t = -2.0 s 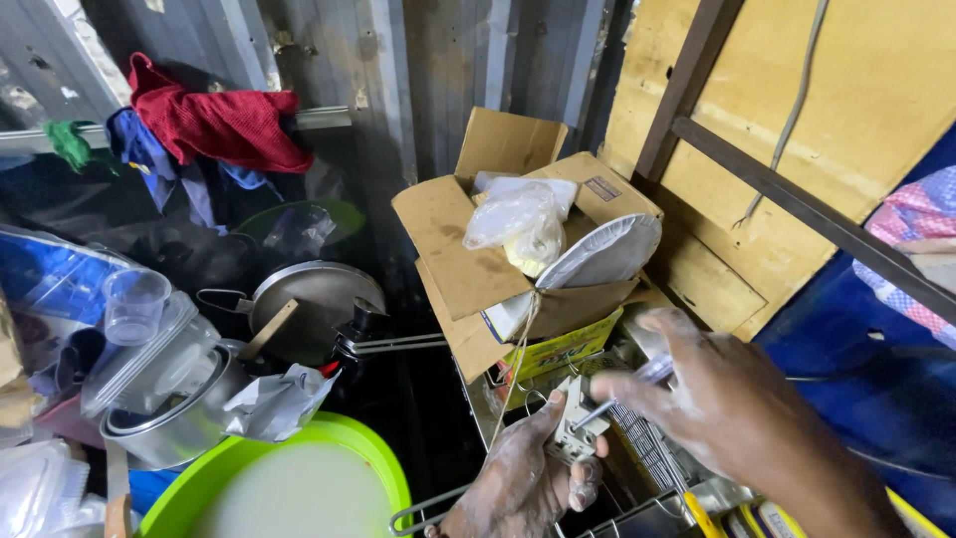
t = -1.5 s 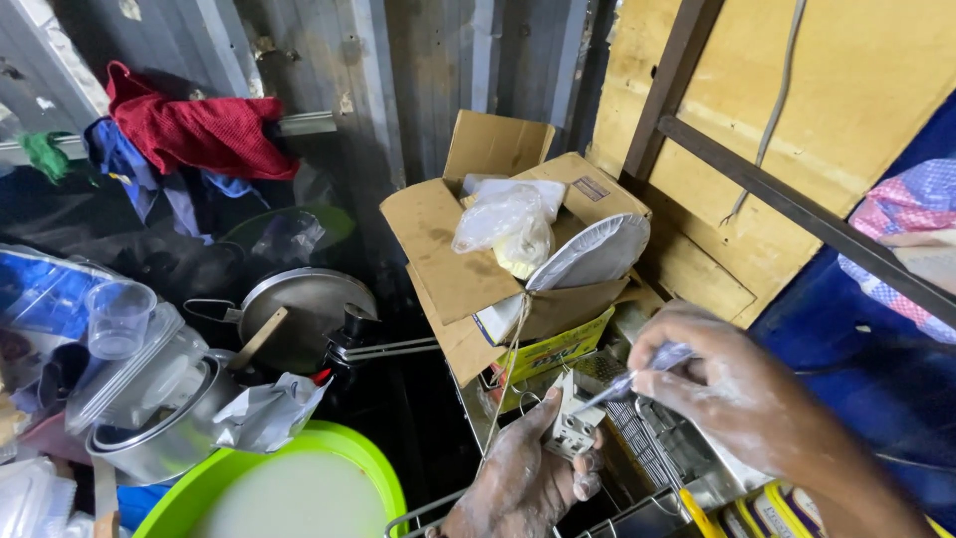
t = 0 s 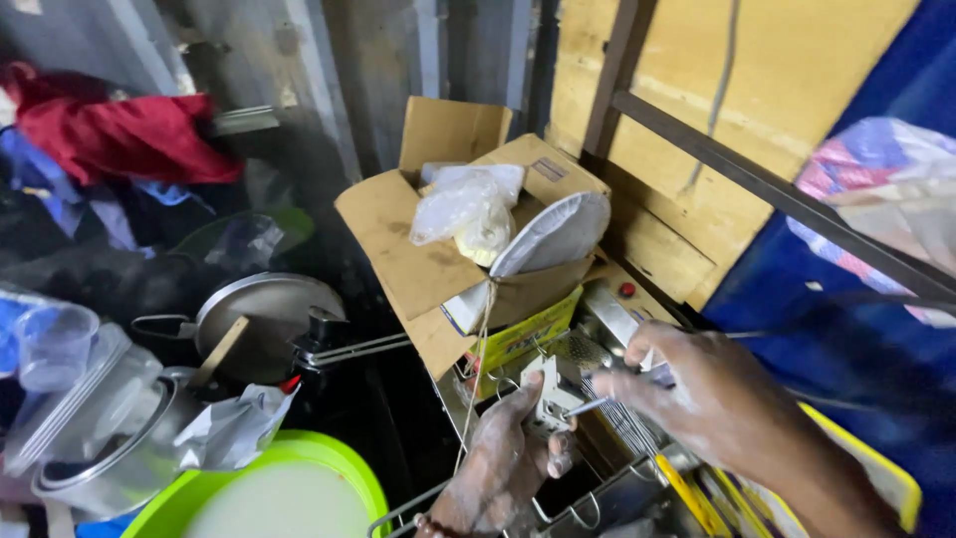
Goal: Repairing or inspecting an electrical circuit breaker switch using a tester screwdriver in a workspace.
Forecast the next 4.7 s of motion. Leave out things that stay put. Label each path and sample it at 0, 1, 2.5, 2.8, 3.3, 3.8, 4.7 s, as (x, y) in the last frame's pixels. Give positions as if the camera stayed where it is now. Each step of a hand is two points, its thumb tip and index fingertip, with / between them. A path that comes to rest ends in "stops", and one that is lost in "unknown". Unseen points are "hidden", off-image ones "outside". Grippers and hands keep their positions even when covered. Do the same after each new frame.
white circuit breaker: (548, 396) (528, 392) (597, 295) (595, 301) (588, 297) (592, 296) (598, 304)
clear tester screwdriver: (624, 389) (727, 347) (663, 390) (636, 410) (651, 377) (644, 382) (643, 379)
black power cable with colored wires: (836, 305) (848, 289) (849, 328) (842, 361) (852, 317) (855, 327) (861, 338)
left hand: (538, 375)/(565, 396) (527, 379)/(528, 382) (585, 274)/(603, 283) (582, 276)/(610, 283) (562, 273)/(605, 291) (572, 269)/(616, 287) (589, 281)/(611, 293)
right hand: (605, 391)/(631, 374) (701, 346)/(704, 342) (635, 387)/(628, 380) (616, 404)/(611, 397) (622, 373)/(630, 401) (619, 382)/(611, 386) (614, 368)/(617, 368)

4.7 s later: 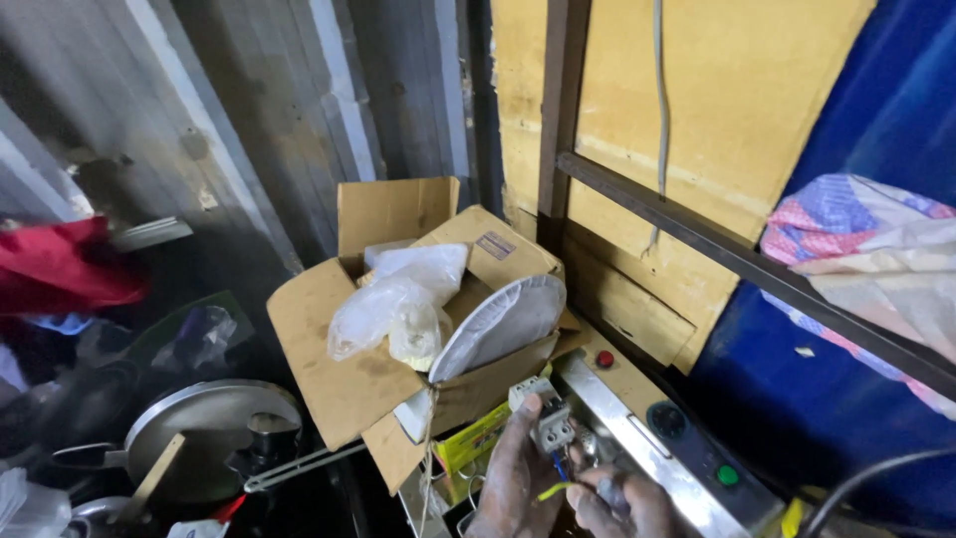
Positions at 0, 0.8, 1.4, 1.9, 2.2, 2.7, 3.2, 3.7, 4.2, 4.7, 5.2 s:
white circuit breaker: (545, 414) (545, 410) (542, 402) (542, 410) (540, 408) (546, 417) (540, 419) (544, 421) (556, 431) (560, 443) (559, 447)
clear tester screwdriver: (612, 495) (623, 516) (624, 518) (626, 527) (617, 527) (626, 531) (624, 531) (666, 519) (748, 492) (723, 532) (678, 480)
black power cable with colored wires: (851, 483) (835, 471) (842, 484) (845, 481) (848, 480) (851, 481) (843, 475) (823, 457) (819, 440) (825, 438) (829, 442)
left hand: (531, 389)/(561, 396) (528, 385)/(572, 438) (526, 379)/(572, 424) (522, 384)/(578, 448) (518, 383)/(571, 457) (524, 387)/(578, 419) (529, 396)/(577, 427) (543, 413)/(564, 421) (562, 432)/(585, 438) (570, 446)/(594, 456) (567, 445)/(585, 461)
right hand: (577, 482)/(583, 479) (612, 504)/(596, 486) (594, 502)/(590, 493) (588, 504)/(590, 493) (586, 510)/(588, 497) (600, 520)/(605, 504) (602, 516)/(605, 501) (621, 499)/(621, 475) (699, 492)/(677, 507) (739, 472)/(735, 463) (682, 486)/(682, 459)

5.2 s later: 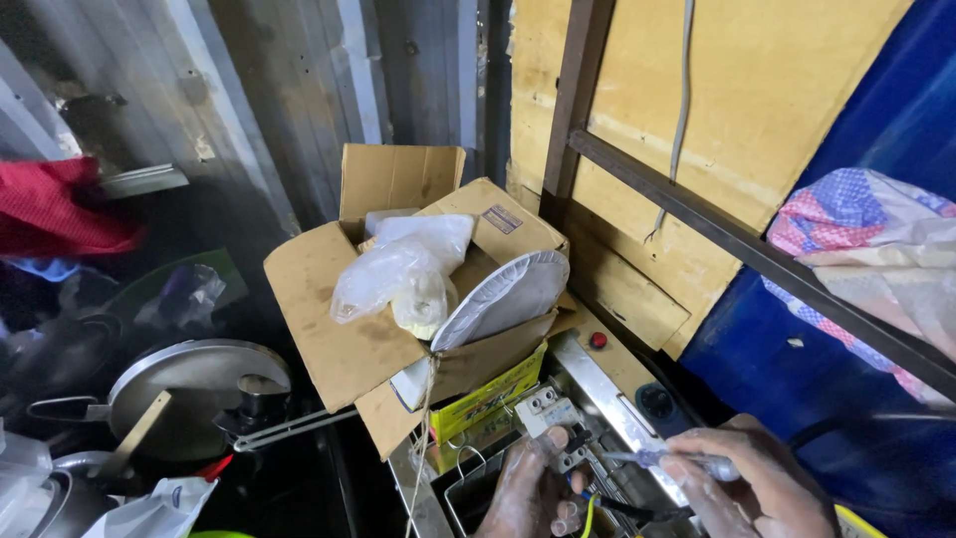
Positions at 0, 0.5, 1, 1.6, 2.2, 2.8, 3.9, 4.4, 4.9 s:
white circuit breaker: (554, 424) (553, 424) (548, 426) (555, 424) (554, 424) (557, 422) (550, 410) stops
clear tester screwdriver: (669, 460) (640, 456) (629, 461) (632, 458) (633, 456) (626, 450) (636, 443) (635, 439) (633, 453)
left hand: (563, 423)/(579, 439) (563, 428)/(577, 428) (562, 426)/(579, 430) (572, 428)/(592, 422) (568, 426)/(593, 427) (571, 430)/(591, 460) (565, 415)/(594, 417) (565, 410)/(593, 413) (568, 415)/(582, 424)
right hand: (673, 466)/(675, 440) (637, 460)/(640, 447) (627, 466)/(644, 454) (638, 482)/(642, 451) (622, 472)/(662, 462) (625, 469)/(631, 433) (621, 449)/(664, 458) (628, 449)/(645, 442) (637, 476)/(633, 448)

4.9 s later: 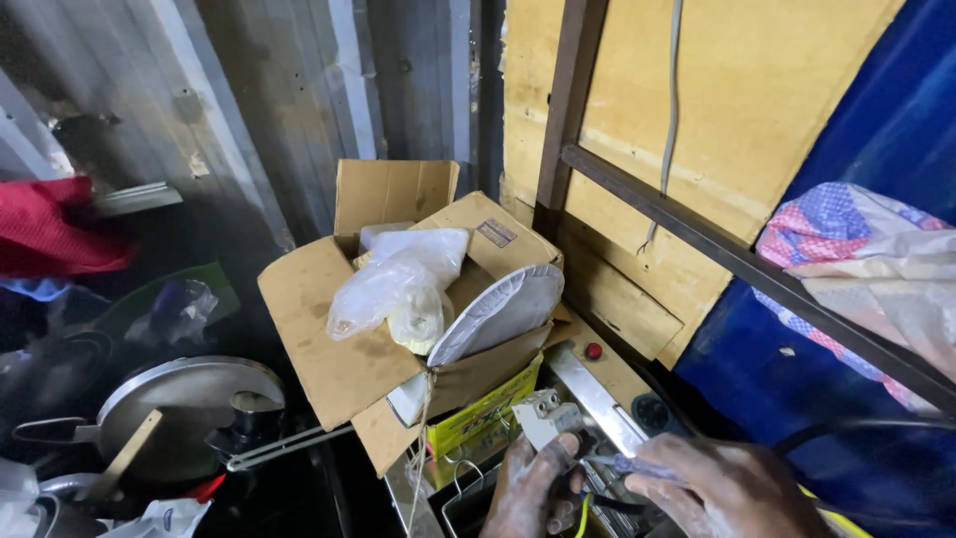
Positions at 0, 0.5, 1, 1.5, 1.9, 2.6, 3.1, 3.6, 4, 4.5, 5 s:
white circuit breaker: (550, 424) (547, 423) (547, 428) (548, 432) (551, 434) (539, 429) (539, 427) (529, 418) (545, 388) (570, 375) (586, 377)
clear tester screwdriver: (635, 466) (639, 473) (622, 477) (621, 475) (623, 478) (655, 461) (644, 515) (627, 511) (640, 493) (639, 483) (702, 472)
black power cable with colored wires: (813, 430) (806, 423) (800, 435) (809, 431) (808, 431) (818, 431) (811, 443) (812, 476) (825, 473) (830, 474) (840, 457)
left hand: (570, 429)/(583, 438) (574, 432)/(569, 442) (573, 433)/(569, 456) (575, 441)/(572, 451) (580, 440)/(529, 450) (533, 418)/(560, 420) (531, 410)/(558, 427) (517, 404)/(566, 444) (532, 395)/(590, 445) (560, 384)/(597, 448) (564, 386)/(585, 451)
right hand: (639, 490)/(635, 461) (634, 498)/(642, 464) (624, 483)/(655, 495) (659, 500)/(627, 479) (635, 491)/(628, 472) (654, 481)/(648, 467) (611, 502)/(605, 488) (594, 503)/(586, 487) (590, 485)/(603, 488) (605, 488)/(605, 478) (707, 500)/(691, 456)

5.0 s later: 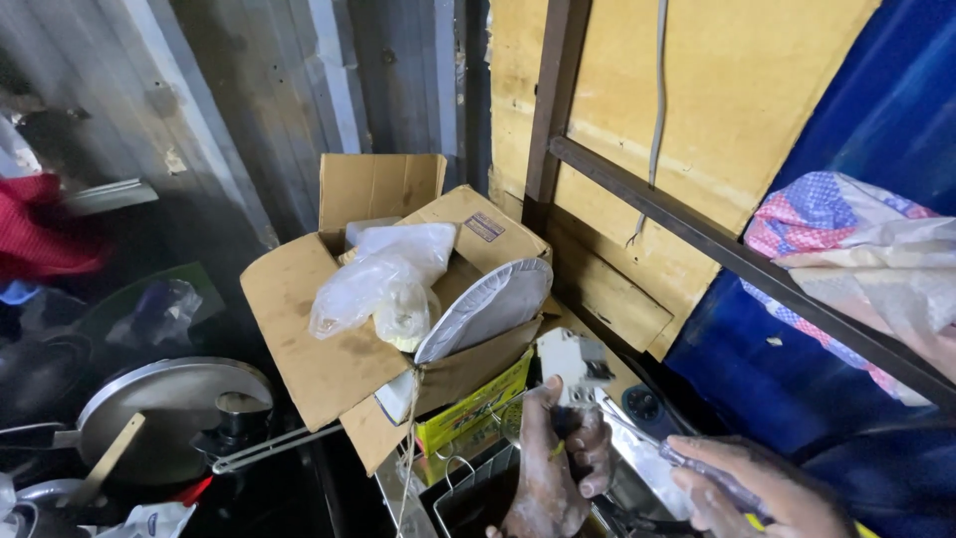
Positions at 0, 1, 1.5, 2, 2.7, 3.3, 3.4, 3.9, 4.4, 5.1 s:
white circuit breaker: (571, 369) (594, 387) (593, 387) (598, 386) (586, 386) (577, 386) (575, 387) (583, 394) (575, 396) (562, 405)
clear tester screwdriver: (687, 462) (676, 451) (670, 442) (672, 434) (660, 434) (649, 431) (650, 434) (632, 440) (642, 456) (611, 459)
black power cable with colored wires: (822, 444) (838, 437) (837, 435) (843, 433) (836, 430) (835, 435) (832, 436) (840, 434) (831, 434) (825, 439)
left hand: (549, 379)/(570, 444) (575, 397)/(589, 433) (572, 396)/(584, 447) (574, 395)/(589, 432) (564, 393)/(587, 430) (556, 393)/(584, 421) (553, 394)/(580, 410) (554, 401)/(582, 407) (552, 389)/(569, 410) (548, 396)/(569, 409)
right hand: (693, 489)/(677, 446) (673, 473)/(693, 451) (676, 471)/(674, 452) (665, 458)/(688, 432) (664, 453)/(674, 435) (656, 455)/(661, 437) (655, 447)/(663, 452) (668, 467)/(649, 436) (646, 483)/(641, 449) (627, 481)/(620, 452)

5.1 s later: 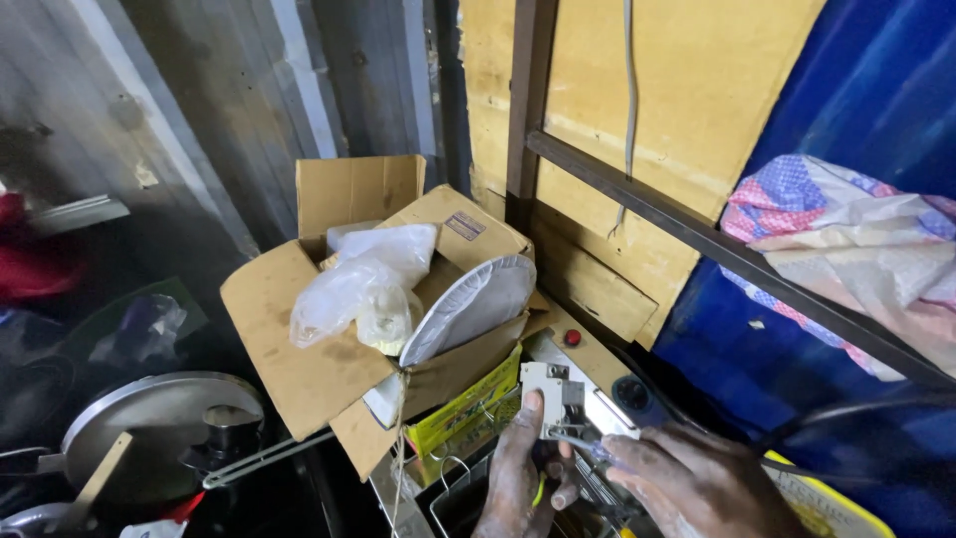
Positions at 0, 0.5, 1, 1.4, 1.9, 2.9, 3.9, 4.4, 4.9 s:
white circuit breaker: (550, 399) (550, 407) (541, 407) (543, 409) (540, 404) (543, 405) (532, 406) (536, 399) (548, 424)
clear tester screwdriver: (597, 451) (617, 460) (611, 450) (583, 445) (597, 448) (589, 439) (618, 450) (634, 450) (654, 449)
black power cable with colored wires: (807, 420) (802, 423) (801, 418) (800, 419) (798, 419) (797, 419) (791, 414) (787, 409) (731, 393)
left hand: (534, 391)/(557, 403) (537, 401)/(559, 421) (518, 399)/(561, 406) (522, 398)/(563, 408) (522, 397)/(546, 414) (525, 394)/(566, 406) (526, 397)/(533, 416) (529, 402)/(553, 396) (555, 460)/(542, 399)
right hand: (614, 472)/(606, 443) (622, 481)/(609, 446) (625, 463)/(611, 439) (624, 466)/(592, 445) (604, 471)/(602, 441) (624, 461)/(599, 449) (613, 454)/(603, 448) (643, 472)/(628, 439) (666, 460)/(655, 440)

